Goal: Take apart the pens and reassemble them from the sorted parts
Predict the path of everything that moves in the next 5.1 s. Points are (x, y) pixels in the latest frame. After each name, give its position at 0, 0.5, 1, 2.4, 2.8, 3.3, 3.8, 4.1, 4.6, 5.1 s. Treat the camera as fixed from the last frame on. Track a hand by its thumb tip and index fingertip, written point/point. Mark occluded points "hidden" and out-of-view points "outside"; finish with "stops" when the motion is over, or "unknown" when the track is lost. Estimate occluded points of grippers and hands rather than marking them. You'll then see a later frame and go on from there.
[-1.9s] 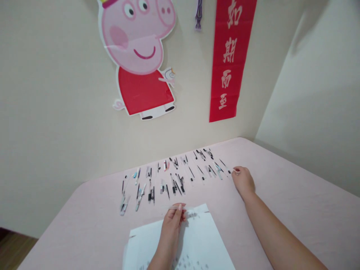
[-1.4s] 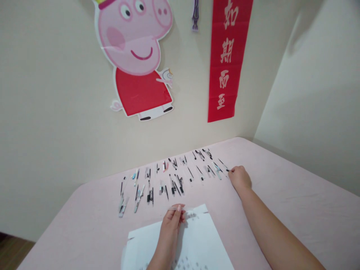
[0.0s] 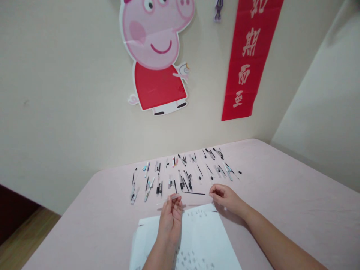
clear pen barrel: (174, 197) (176, 198) (176, 201) (184, 202) stops
small black pen end plug: (240, 173) (240, 173) (240, 173) (240, 173) (240, 173) (242, 170) (203, 194) (201, 197) stops
left hand: (172, 198)/(174, 196) (174, 195)/(176, 196) (182, 197)/(183, 198) (186, 203)/(188, 200) stops
right hand: (209, 195)/(212, 197) (209, 196)/(212, 199) (207, 196)/(207, 200) (222, 179)/(219, 181) (242, 173)/(242, 171) (242, 171)/(241, 171) (203, 196)/(201, 194) (201, 199)/(199, 197) (200, 200)/(199, 198) (200, 201)/(198, 200)

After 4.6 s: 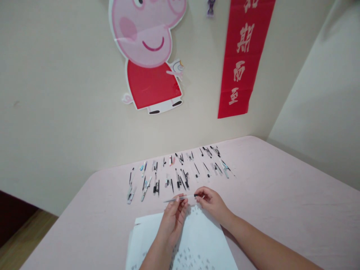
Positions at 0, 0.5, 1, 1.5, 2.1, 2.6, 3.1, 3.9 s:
right hand: (196, 198)/(195, 197) (196, 199)/(194, 198) (196, 199)/(196, 199) (196, 199)/(196, 199) (196, 198)/(195, 198) (196, 198)/(197, 200) (196, 196)/(198, 203) (197, 197)/(198, 200)

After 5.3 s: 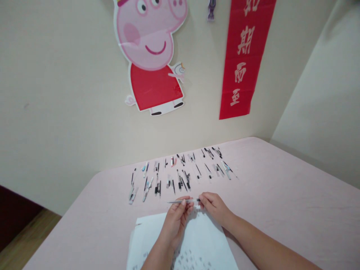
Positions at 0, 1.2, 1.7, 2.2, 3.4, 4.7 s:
clear pen barrel: (183, 201) (183, 201) (182, 201) (182, 201) (183, 201) (195, 221)
small black pen end plug: (199, 200) (198, 200) (197, 200) (197, 199) (198, 200) (196, 240)
left hand: (187, 199)/(188, 197) (186, 200)/(188, 197) (186, 199)/(187, 197) (186, 200)/(187, 197) (187, 199)/(188, 198) (197, 210)/(196, 223)
right hand: (199, 195)/(202, 208) (199, 197)/(202, 207) (198, 197)/(201, 206) (197, 199)/(199, 203) (199, 198)/(201, 206) (198, 210)/(186, 200)

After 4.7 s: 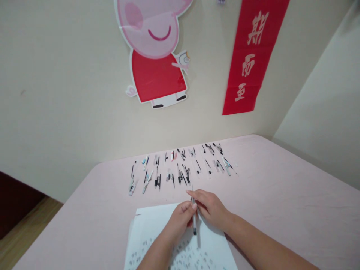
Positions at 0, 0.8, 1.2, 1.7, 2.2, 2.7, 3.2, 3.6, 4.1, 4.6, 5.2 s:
clear pen barrel: (194, 214) (207, 192) (204, 199) (201, 201) (201, 201) (201, 201) (202, 201) (202, 201) (205, 196) (207, 195) (203, 198)
small black pen end plug: (195, 232) (218, 186) (214, 193) (210, 195) (209, 195) (210, 195) (210, 194) (210, 195) (215, 190) (218, 191) (212, 191)
left hand: (197, 203)/(194, 216) (205, 268)/(205, 230) (202, 251)/(201, 222) (196, 246)/(197, 218) stops
right hand: (197, 203)/(186, 194) (196, 195)/(193, 200) (196, 208)/(194, 208) (194, 208)/(193, 211) (194, 208)/(193, 212) (195, 208)/(194, 211) (196, 209)/(194, 211) (196, 209)/(195, 212) (195, 204)/(195, 206) (197, 199)/(195, 201) (198, 206)/(196, 208)

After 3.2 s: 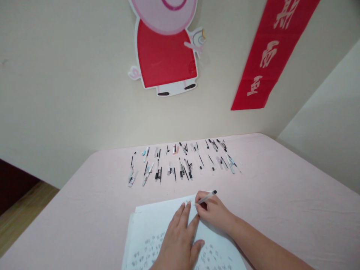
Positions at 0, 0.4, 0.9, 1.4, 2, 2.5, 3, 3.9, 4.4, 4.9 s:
clear pen barrel: (205, 198) (206, 198) (209, 193) (212, 193) (207, 196) (207, 197) (210, 192) (249, 166) (247, 161) (216, 180)
small black pen end plug: (214, 192) (215, 192) (220, 187) (224, 190) (217, 189) (216, 191) (220, 185) (241, 170) (238, 165) (215, 192)
right hand: (199, 205)/(197, 208) (199, 206)/(198, 209) (198, 200)/(199, 203) (201, 196)/(198, 198) (201, 203)/(199, 205) (202, 204)/(199, 207) (202, 200)/(200, 202) (245, 164)/(246, 160) (243, 161)/(244, 158) (207, 175)/(209, 171)

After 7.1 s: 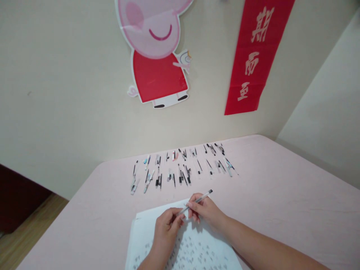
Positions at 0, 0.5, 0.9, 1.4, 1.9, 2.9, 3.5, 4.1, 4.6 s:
clear pen barrel: (195, 202) (195, 203) (189, 197) (189, 185) (236, 155) (231, 150) stops
small black pen end plug: (210, 191) (210, 190) hidden hidden hidden hidden (236, 156) stops
clear pen cap: (179, 214) (179, 215) (174, 208) (178, 186) (232, 150) (228, 145) stops
translucent pen barrel with pale tip: (229, 171) (229, 171) (229, 171) (229, 171) (229, 171) (229, 171) (229, 171) (231, 167) (220, 171)
left hand: (183, 214)/(185, 215) (184, 215)/(186, 216) (177, 206)/(177, 210) (172, 203)/(172, 203) (178, 206)/(177, 205) (181, 208)/(180, 208) stops
right hand: (187, 202)/(191, 207) (187, 202)/(191, 207) (199, 188)/(200, 190) (205, 183)/(202, 185) (241, 161)/(243, 164) (236, 154)/(237, 159) (231, 168)/(231, 170) (231, 172)/(233, 174) (224, 173)/(224, 175)

